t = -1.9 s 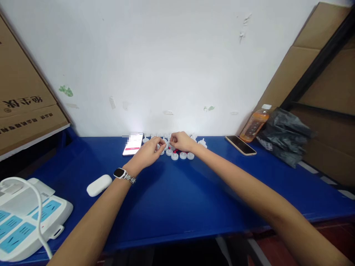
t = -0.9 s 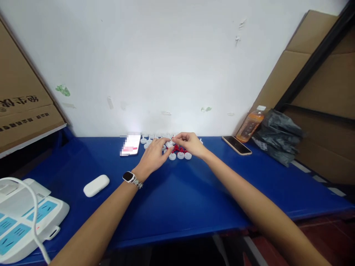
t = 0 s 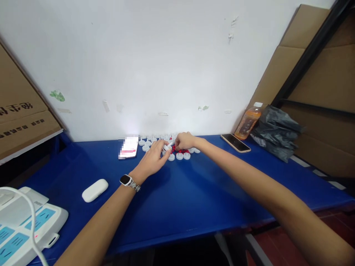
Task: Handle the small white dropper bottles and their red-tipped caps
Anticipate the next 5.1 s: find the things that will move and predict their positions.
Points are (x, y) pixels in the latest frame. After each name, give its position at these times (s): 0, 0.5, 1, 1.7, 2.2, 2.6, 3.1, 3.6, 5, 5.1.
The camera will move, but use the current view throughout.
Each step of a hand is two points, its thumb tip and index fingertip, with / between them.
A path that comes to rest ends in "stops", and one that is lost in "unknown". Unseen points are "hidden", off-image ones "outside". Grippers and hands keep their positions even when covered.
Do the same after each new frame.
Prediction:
white nozzle cap: (168, 148) (170, 149) (172, 150) (178, 143) (183, 142) (182, 142) (182, 143) hidden hidden hidden
white nozzle cap: hidden hidden hidden hidden hidden hidden hidden (158, 145) (164, 147) (166, 149)
small red tip cap: hidden (176, 143) (177, 147) (181, 137) hidden hidden hidden hidden hidden hidden
left hand: (170, 150)/(170, 146) (173, 152)/(173, 149) (177, 152)/(177, 150) (179, 150)/(177, 139) (172, 152)/(172, 149) (172, 152)/(172, 150) (172, 152)/(172, 151) (161, 147)/(163, 146) (168, 149)/(168, 147) (169, 150)/(169, 148)
right hand: (177, 150)/(178, 149) (178, 143)/(180, 143) (179, 144)/(181, 145) (183, 137)/(185, 139) (184, 139)/(182, 140) (183, 138)/(180, 139) (183, 139)/(181, 140) (179, 141)/(178, 142) (180, 141)/(179, 143) (181, 143)/(181, 144)

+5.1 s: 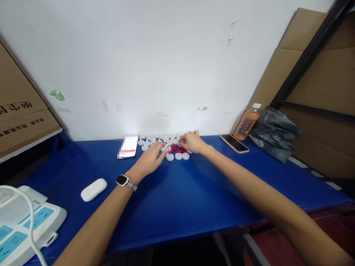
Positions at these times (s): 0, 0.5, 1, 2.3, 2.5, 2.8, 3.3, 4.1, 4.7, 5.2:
small red tip cap: hidden hidden hidden hidden hidden (198, 164) (198, 164) (188, 161) (181, 153) (181, 153)
left hand: (168, 150)/(168, 148) (171, 152)/(171, 150) (172, 153)/(171, 151) (171, 151)/(170, 154) (170, 150)/(169, 153) (168, 150)/(167, 151) (170, 151)/(166, 148) (182, 161)/(180, 161) (183, 163)/(180, 164) (183, 164)/(181, 163)
right hand: (180, 143)/(180, 144) (177, 143)/(179, 146) (179, 148)/(181, 148) (189, 152)/(187, 152) (190, 151)/(188, 150) (193, 149)/(191, 148) (192, 153)/(193, 150) (189, 165)/(188, 164) (179, 151)/(180, 153) (180, 152)/(181, 152)

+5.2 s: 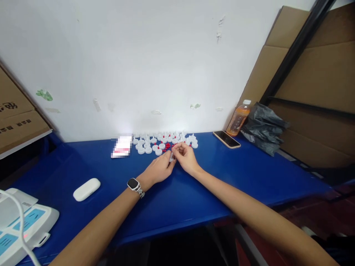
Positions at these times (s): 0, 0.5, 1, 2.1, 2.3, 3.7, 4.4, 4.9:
white nozzle cap: (171, 157) (171, 156) (170, 155) (157, 142) (156, 143) hidden hidden hidden
left hand: (176, 161)/(174, 160) (175, 160)/(173, 161) (176, 158)/(174, 154) (145, 149)/(146, 151) (146, 149)/(147, 151) (166, 153)/(164, 155) (169, 159)/(165, 161) (168, 159)/(165, 161)
right hand: (172, 149)/(174, 150) (173, 152)/(174, 155) (171, 151)/(173, 152) (157, 138)/(158, 141) (155, 141)/(158, 141) (168, 143)/(167, 148) (170, 153)/(171, 153) (169, 154)/(170, 154)

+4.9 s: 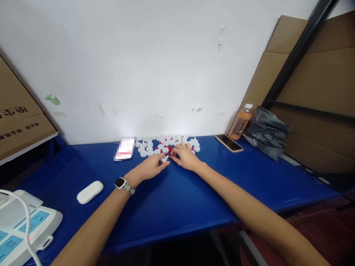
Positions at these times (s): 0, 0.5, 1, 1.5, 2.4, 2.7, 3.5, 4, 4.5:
white nozzle cap: (165, 159) (166, 156) (170, 157) (167, 154) (194, 132) (190, 136) (192, 135) hidden hidden
left hand: (171, 162)/(167, 164) (171, 159)/(170, 160) (173, 161)/(170, 164) (172, 157)/(171, 147) (190, 157)/(188, 160) (187, 159)/(186, 161) (186, 159)/(185, 161) (185, 158)/(184, 161) (181, 151)/(177, 146)
right hand: (171, 157)/(172, 157) (170, 151)/(171, 152) (170, 153)/(172, 155) (172, 152)/(174, 155) (197, 128)/(195, 129) (192, 133)/(190, 133) (194, 133)/(192, 133) (186, 133)/(187, 133) (184, 134)/(183, 136)

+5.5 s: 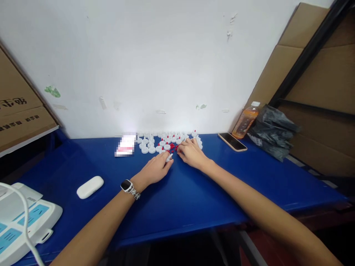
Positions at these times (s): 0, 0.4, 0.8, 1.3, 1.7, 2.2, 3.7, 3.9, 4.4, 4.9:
white nozzle cap: (169, 157) (170, 158) (170, 157) (170, 158) (170, 158) (171, 158) (174, 157) (177, 153) (191, 131) (190, 133)
small red tip cap: hidden hidden hidden hidden (184, 156) (179, 158) (175, 152) (180, 149) hidden hidden
left hand: (173, 160)/(169, 163) (174, 160)/(171, 163) (174, 161)/(172, 164) (174, 161)/(171, 164) (174, 161)/(172, 164) (175, 161)/(171, 164) (180, 161)/(178, 156) (184, 155)/(181, 146) (187, 161)/(186, 163) (186, 162)/(185, 163)
right hand: (178, 152)/(179, 153) (186, 152)/(186, 151) (184, 153)/(183, 154) (185, 155)/(184, 155) (185, 156)/(186, 158) (180, 159)/(181, 159) (176, 152)/(178, 155) (182, 148)/(183, 151) (194, 128)/(193, 130) (192, 131)/(190, 131)

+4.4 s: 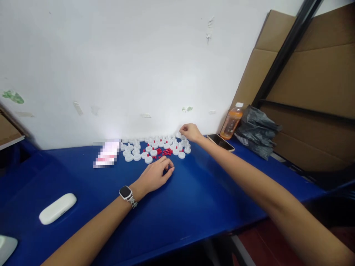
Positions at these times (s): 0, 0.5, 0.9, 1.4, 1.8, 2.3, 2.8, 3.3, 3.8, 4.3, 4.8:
white nozzle cap: hidden hidden hidden hidden (160, 162) (161, 163) (161, 163) (165, 164) (163, 164) (164, 164) (175, 135)
left hand: (173, 168)/(173, 170) (172, 170)/(172, 170) (168, 166)/(167, 169) (165, 158)/(160, 150) (164, 165)/(161, 167) (164, 166)/(160, 168) (165, 165)/(161, 169) (169, 169)/(168, 168) (170, 167)/(168, 166) (171, 166)/(168, 164) (171, 166)/(170, 166)
right hand: (182, 131)/(180, 133) (180, 134)/(178, 135) (173, 137)/(174, 137) (169, 140)/(170, 143) (169, 152)/(170, 154) (168, 155)/(171, 156) (169, 152)/(170, 153) (164, 157)/(167, 160) (164, 158)/(167, 160) (164, 159)/(168, 160) (179, 133)/(178, 134)

